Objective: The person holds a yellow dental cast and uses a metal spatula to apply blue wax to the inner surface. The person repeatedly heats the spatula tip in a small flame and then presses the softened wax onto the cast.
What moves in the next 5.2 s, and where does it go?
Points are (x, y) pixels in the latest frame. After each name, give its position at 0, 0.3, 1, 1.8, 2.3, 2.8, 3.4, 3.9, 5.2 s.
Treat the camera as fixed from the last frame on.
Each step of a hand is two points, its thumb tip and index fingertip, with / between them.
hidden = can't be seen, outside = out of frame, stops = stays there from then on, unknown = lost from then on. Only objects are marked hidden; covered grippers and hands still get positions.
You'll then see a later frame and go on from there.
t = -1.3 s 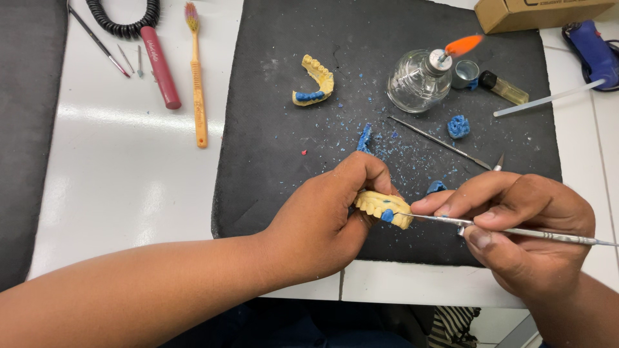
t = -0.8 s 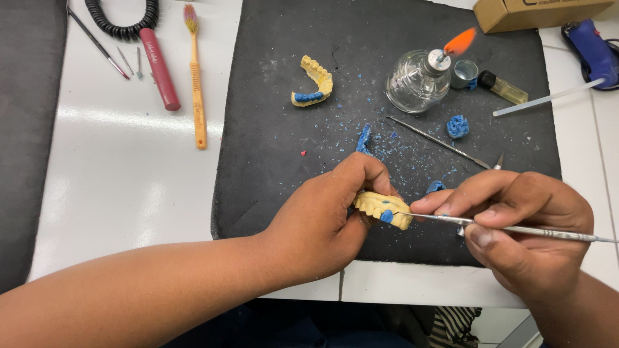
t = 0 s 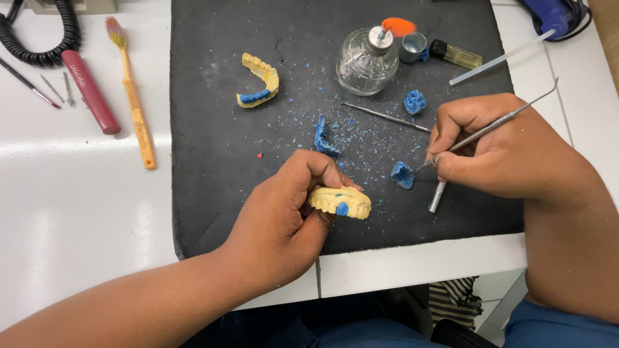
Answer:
double-ended metal wax spatula: (491, 127) (519, 113) (495, 57) (478, 189) (474, 195) (475, 196) (474, 197) (474, 196) (456, 166)
left hand: (326, 208)/(333, 183) (323, 211)/(331, 186) (327, 216)/(330, 188) (324, 210)/(326, 181) (324, 208)/(327, 181) (323, 209)/(328, 182) (327, 209)/(327, 182) (325, 212)/(328, 185) (337, 224)/(331, 193)
right hand: (439, 163)/(442, 161) (463, 132)/(470, 136) (455, 45)/(461, 52) (430, 201)/(441, 199) (426, 205)/(435, 205) (427, 204)/(436, 203) (427, 203)/(436, 205) (428, 205)/(437, 204) (401, 170)/(406, 157)

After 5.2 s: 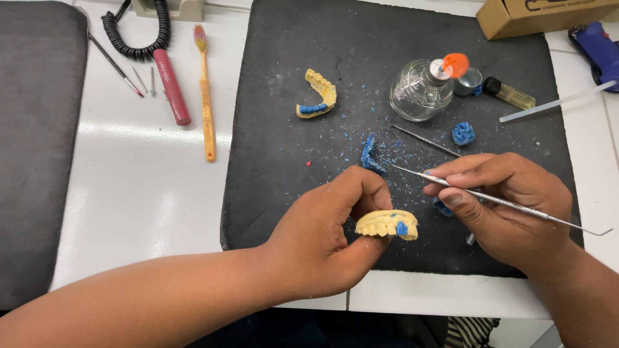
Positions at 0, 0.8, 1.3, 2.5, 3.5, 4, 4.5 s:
yellow dental cast with a single blue wax tooth: (388, 224) (378, 232) (394, 229) (393, 222) (357, 180) (363, 185) (369, 192)
double-ended metal wax spatula: (499, 201) (411, 206) (411, 206) (411, 206) (496, 148) (514, 161) (510, 160)
left hand: (384, 238)/(383, 209) (383, 238)/(378, 215) (398, 232)/(393, 210) (399, 221)/(390, 204) (356, 179)/(354, 160) (365, 183)/(362, 165) (372, 191)/(368, 171)
right hand: (450, 196)/(457, 185) (473, 162)/(467, 146) (489, 192)/(493, 181) (495, 191)/(501, 172) (502, 176)/(492, 175) (501, 206)/(502, 199) (500, 203)/(498, 198)

